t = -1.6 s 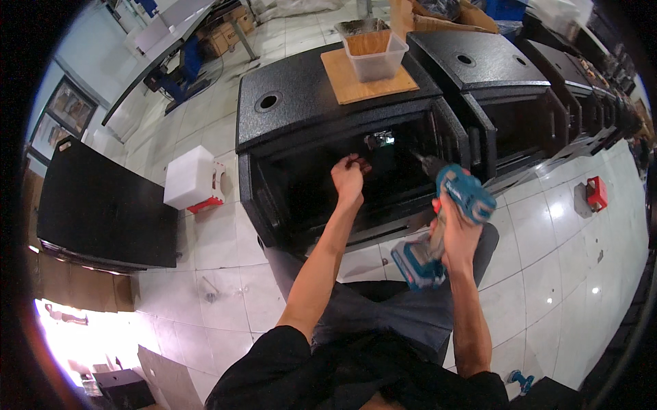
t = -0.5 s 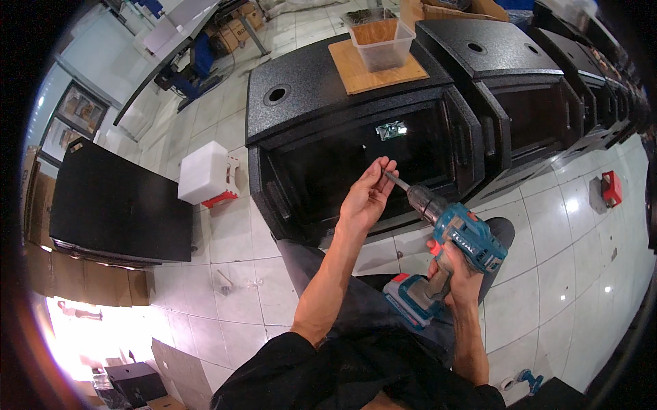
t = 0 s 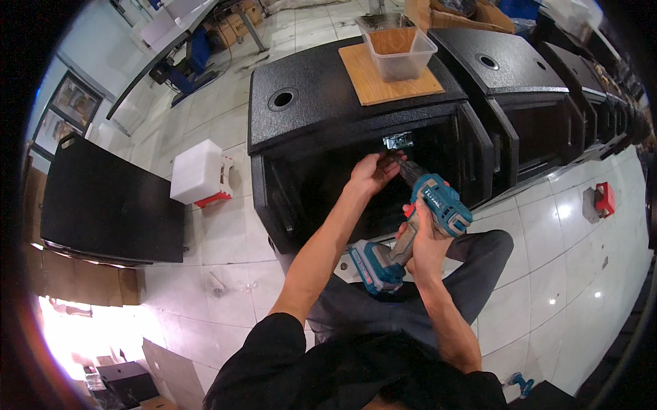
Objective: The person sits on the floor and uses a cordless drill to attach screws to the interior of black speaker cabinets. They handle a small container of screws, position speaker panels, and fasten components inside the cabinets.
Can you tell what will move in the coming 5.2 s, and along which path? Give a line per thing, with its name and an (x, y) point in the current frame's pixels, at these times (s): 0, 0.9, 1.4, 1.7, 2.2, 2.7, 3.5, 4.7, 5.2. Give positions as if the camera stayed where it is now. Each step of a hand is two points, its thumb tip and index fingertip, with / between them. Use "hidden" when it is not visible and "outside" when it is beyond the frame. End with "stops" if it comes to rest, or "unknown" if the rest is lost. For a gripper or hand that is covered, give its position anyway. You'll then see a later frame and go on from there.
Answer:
teal cordless drill: (423, 220) (416, 205) (418, 204) (418, 200) (420, 193) (422, 193) (421, 187) (452, 295) (487, 293)
left hand: (379, 152)/(394, 149) (382, 153)/(393, 153) (385, 155)/(391, 154) (459, 229)/(464, 182) (458, 221)/(474, 194) (460, 221)/(474, 193) (457, 210)/(470, 179) (385, 150)/(384, 136) (370, 153)/(364, 136)
right hand: (423, 202)/(421, 199) (416, 189)/(415, 189) (416, 186)/(421, 182) unknown

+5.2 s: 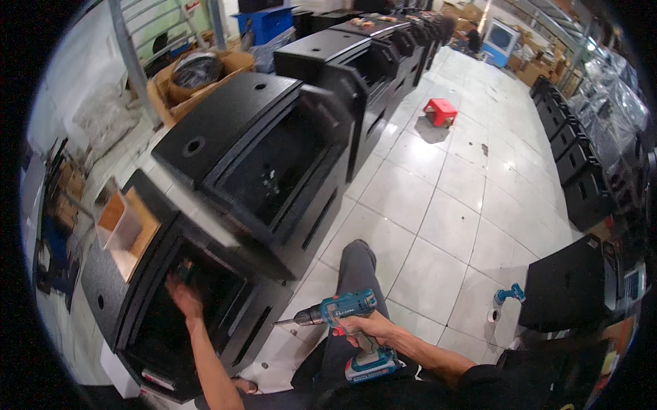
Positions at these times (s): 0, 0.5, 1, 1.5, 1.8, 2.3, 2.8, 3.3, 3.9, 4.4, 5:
teal cordless drill: (349, 320) (397, 272) (411, 263) (414, 267) (417, 264) (423, 268) (418, 259) (390, 232) (388, 219) (393, 223) (394, 221)
clear plastic screw container: (117, 220) (117, 220) (117, 220) (117, 220) (117, 220) (117, 220) (117, 220) (117, 220) (106, 252) (101, 272) (181, 142)
small plywood board: (134, 236) (134, 236) (134, 236) (134, 236) (134, 236) (134, 236) (134, 236) (134, 236) (134, 236) (118, 283) (190, 158)
left hand: (188, 280)/(176, 270) (207, 302)/(204, 305) (193, 312)/(185, 301) (219, 295)/(208, 294) (213, 292)/(204, 297) (212, 299)/(207, 301) (208, 318)/(206, 322) (208, 332)/(204, 332) (128, 223)/(97, 237) (101, 266)/(76, 269) (181, 131)/(147, 149)
right hand: (341, 322)/(333, 317) (389, 270)/(384, 276) (403, 260)/(398, 269) (408, 259)/(404, 265) (411, 253)/(408, 261) (415, 260)/(413, 264) (412, 250)/(410, 256) (397, 225)/(395, 238) (386, 206)/(385, 220) stops

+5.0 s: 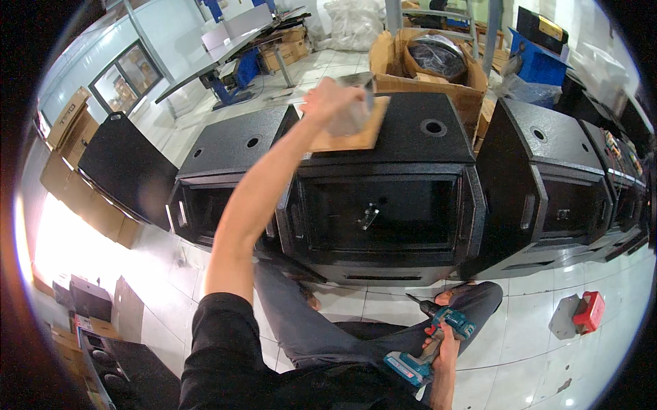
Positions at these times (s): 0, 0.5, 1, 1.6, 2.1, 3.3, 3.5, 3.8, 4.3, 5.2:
teal cordless drill: (439, 336) (439, 337) (439, 333) (443, 333) (434, 301) (419, 340) (434, 345) (448, 347) (446, 344) (437, 261)
clear plastic screw container: (349, 109) (401, 117) (397, 122) stops
small plywood board: (348, 127) (392, 136) stops
small green circuit board: (369, 216) (369, 216) (369, 216) (369, 216) (369, 216) (369, 216) (369, 216) (374, 216) (371, 215) (418, 191)
small dark screw: hidden hidden hidden hidden hidden (361, 272) (383, 258) (416, 268) (409, 259) (430, 195)
left hand: (360, 98)/(329, 88) (409, 104)/(395, 97) (379, 122)/(386, 122) (393, 107)/(400, 107) (358, 242)/(365, 245) (352, 263)/(361, 258) (370, 225)/(365, 218) (379, 218)/(370, 204) (371, 226)/(370, 207) (404, 196)/(413, 185)
right hand: (445, 323)/(441, 324) (444, 324)/(437, 326) (443, 324)/(438, 325) (447, 321)/(440, 323) (433, 312)/(417, 316) (414, 344)/(408, 334) (435, 348)/(425, 335) (449, 349)/(438, 340) (445, 346)/(438, 334) (440, 250)/(438, 248)

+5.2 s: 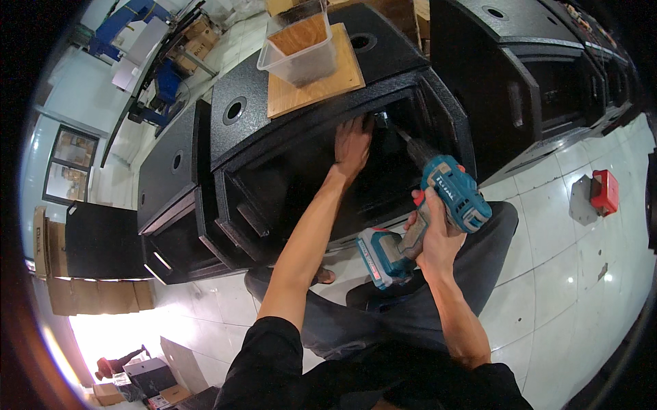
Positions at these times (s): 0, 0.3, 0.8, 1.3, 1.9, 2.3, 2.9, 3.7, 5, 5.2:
teal cordless drill: (433, 207) (422, 194) (422, 188) (423, 186) (424, 183) (424, 181) (425, 180) (423, 179) (457, 268) (461, 269)
small green circuit board: (378, 121) (381, 124) (385, 128) (384, 130) (384, 129) (387, 131) (388, 131) (390, 134) (373, 127) (373, 127)
left hand: (365, 133)/(370, 116) (368, 142)/(374, 121) (371, 142)/(377, 124) (373, 141)/(378, 123) (375, 144)/(381, 124) (387, 140)/(386, 127) (384, 140)/(387, 125) (386, 149)/(387, 131) (300, 46)/(298, 44) (297, 62)/(298, 56)
right hand: (431, 192)/(429, 190) (421, 174)/(419, 172) (422, 164)/(421, 164) (421, 163)/(423, 161) (421, 160)/(422, 162) (420, 155)/(426, 153) (418, 154)/(430, 147) (413, 153)/(418, 152) (441, 262)/(441, 262) (441, 268)/(441, 265)

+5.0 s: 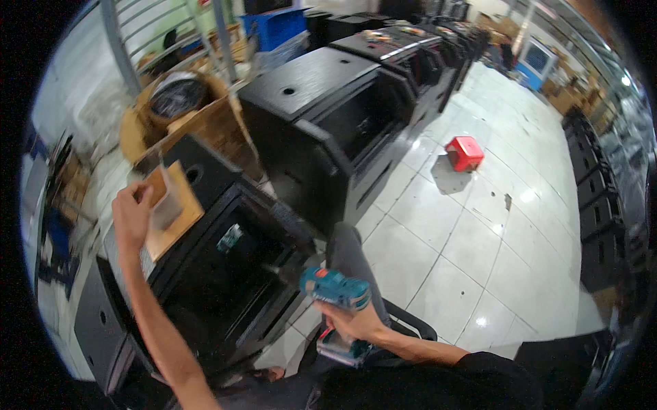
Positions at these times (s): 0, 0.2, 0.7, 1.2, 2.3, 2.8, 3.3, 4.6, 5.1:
teal cordless drill: (335, 302) (338, 301) (344, 298) (348, 300) (341, 293) (310, 274) (305, 308) (254, 283) (250, 278)
small dark screw: hidden hidden hidden hidden (235, 305) (228, 308) (224, 273) hidden hidden
left hand: (155, 194)/(154, 192) (158, 203)/(157, 197) (152, 200)/(147, 194) (150, 196)/(150, 193) (228, 312)/(232, 305) (221, 314)/(225, 304) (217, 275)/(225, 272) (222, 249)/(228, 242) (221, 248)/(227, 241)
right hand: (319, 306)/(321, 306) (321, 309)/(322, 307) (328, 304)/(329, 303) (332, 305)/(333, 304) (333, 305)/(331, 313) (314, 280)/(313, 286) (294, 314)/(292, 309) (243, 268)/(245, 267) (237, 266)/(241, 265)

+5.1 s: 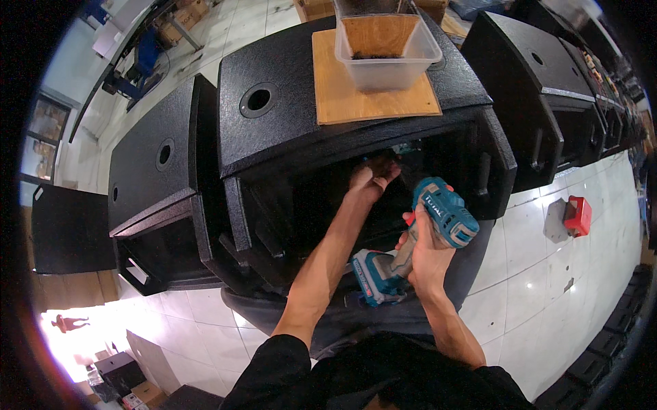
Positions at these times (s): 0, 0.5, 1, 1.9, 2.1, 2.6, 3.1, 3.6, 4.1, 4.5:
left hand: (376, 155)/(386, 152) (422, 195)/(424, 215) (424, 194)/(424, 217) (422, 183)/(419, 210) (423, 184)/(416, 210) (426, 187)/(421, 214) (427, 190)/(420, 214) (430, 192)/(423, 216) (409, 285)/(398, 244) (268, 234)/(228, 210)
right hand: (422, 209)/(420, 207) (421, 214)/(421, 209) (420, 212)/(425, 203) (417, 204)/(425, 196) (419, 204)/(420, 202) (423, 208)/(424, 204) (422, 208)/(423, 204) (426, 208)/(427, 205) (440, 206)/(424, 209) (433, 203)/(423, 206)

